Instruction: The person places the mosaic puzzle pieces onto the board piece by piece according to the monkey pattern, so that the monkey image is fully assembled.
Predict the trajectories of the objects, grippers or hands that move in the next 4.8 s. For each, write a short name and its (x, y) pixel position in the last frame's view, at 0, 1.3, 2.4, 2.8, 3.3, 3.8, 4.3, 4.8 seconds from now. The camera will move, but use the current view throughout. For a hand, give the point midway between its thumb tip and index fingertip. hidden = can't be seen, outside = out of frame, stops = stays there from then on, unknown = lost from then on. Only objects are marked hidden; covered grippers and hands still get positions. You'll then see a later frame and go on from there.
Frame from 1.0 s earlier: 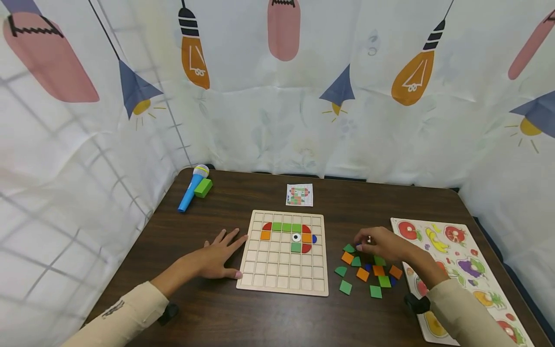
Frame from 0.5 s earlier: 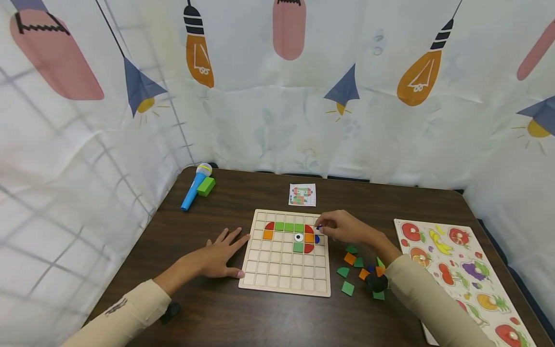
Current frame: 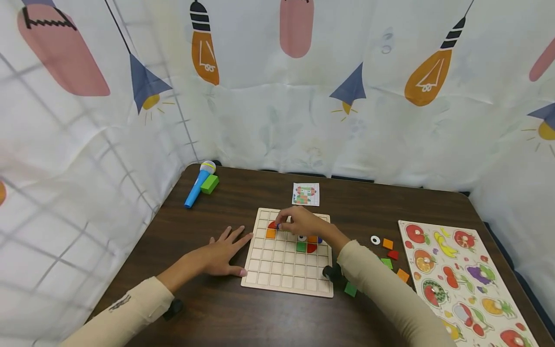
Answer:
blue semicircle tile: (278, 227) (262, 233) stops
right hand: (269, 229) (252, 235) (278, 225) (310, 231) (342, 251) (378, 247) (386, 257) (386, 258)

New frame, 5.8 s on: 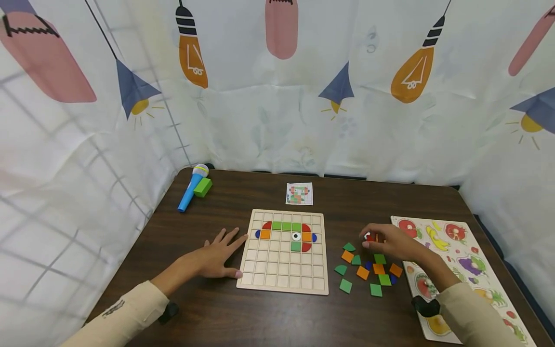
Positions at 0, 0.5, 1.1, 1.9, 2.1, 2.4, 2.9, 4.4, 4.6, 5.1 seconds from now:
red quarter-circle tile: (372, 238) (334, 238) (316, 240) (274, 242) (270, 243) (267, 244) stops
right hand: (356, 245) (319, 246) (305, 245) (264, 247) (259, 249) (259, 250) (258, 249) (349, 249) (361, 254) (373, 260)

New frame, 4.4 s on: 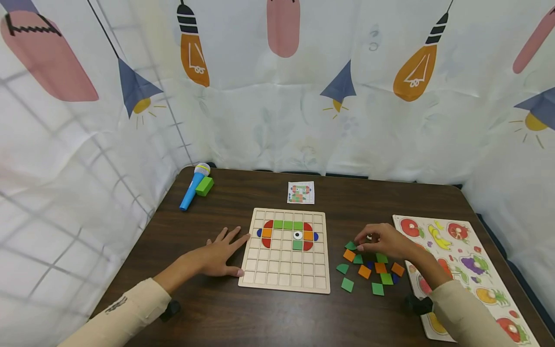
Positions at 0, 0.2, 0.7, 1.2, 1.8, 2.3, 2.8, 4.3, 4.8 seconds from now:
light green square tile: (382, 258) (382, 258) (382, 258) (380, 255) (382, 254) (371, 244) (322, 240) (275, 244) (276, 244)
right hand: (350, 248) (363, 254) (374, 259) (372, 260) (372, 257) (357, 249) (312, 242) (266, 248) (283, 240)

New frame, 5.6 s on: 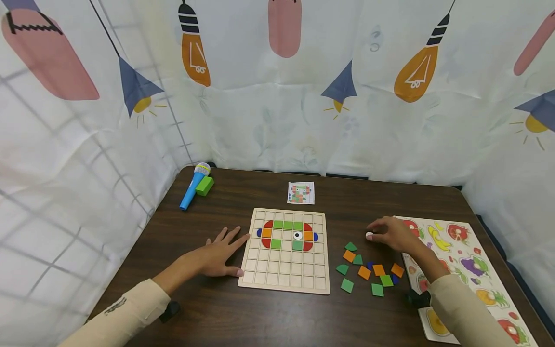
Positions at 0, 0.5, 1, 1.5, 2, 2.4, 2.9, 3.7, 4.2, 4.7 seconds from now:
round white eye tile: (369, 236) (370, 235) (368, 235) (344, 233) (311, 236) (292, 235) (279, 233) stops
right hand: (360, 235) (362, 236) (359, 236) (333, 235) (300, 240) (283, 239) (268, 236) (268, 237) (271, 234) (303, 229)

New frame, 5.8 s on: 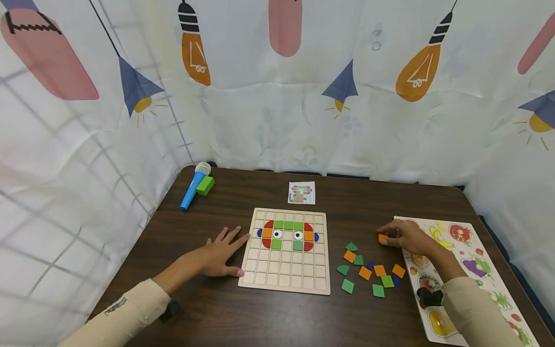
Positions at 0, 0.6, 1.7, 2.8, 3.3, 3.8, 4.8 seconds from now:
orange square tile: (383, 238) (383, 238) (353, 237) (293, 251) (276, 254) stops
right hand: (374, 239) (374, 240) (343, 241) (284, 256) (268, 259) (266, 260) (324, 256)

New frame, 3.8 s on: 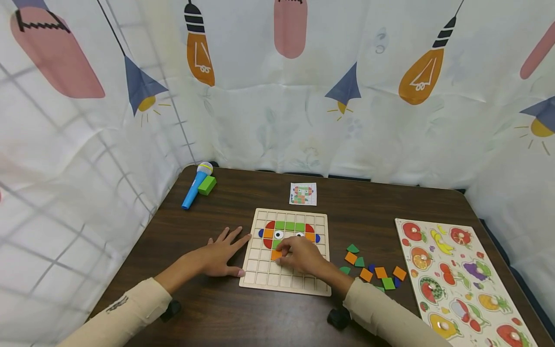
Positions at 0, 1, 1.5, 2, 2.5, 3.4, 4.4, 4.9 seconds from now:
orange square tile: (351, 258) (351, 258) (351, 257) (351, 257) (350, 257) (309, 257) (287, 256) (287, 256)
right hand: (268, 260) (325, 257) (342, 262) (342, 260) (342, 260) (299, 261) (278, 261) (296, 257)

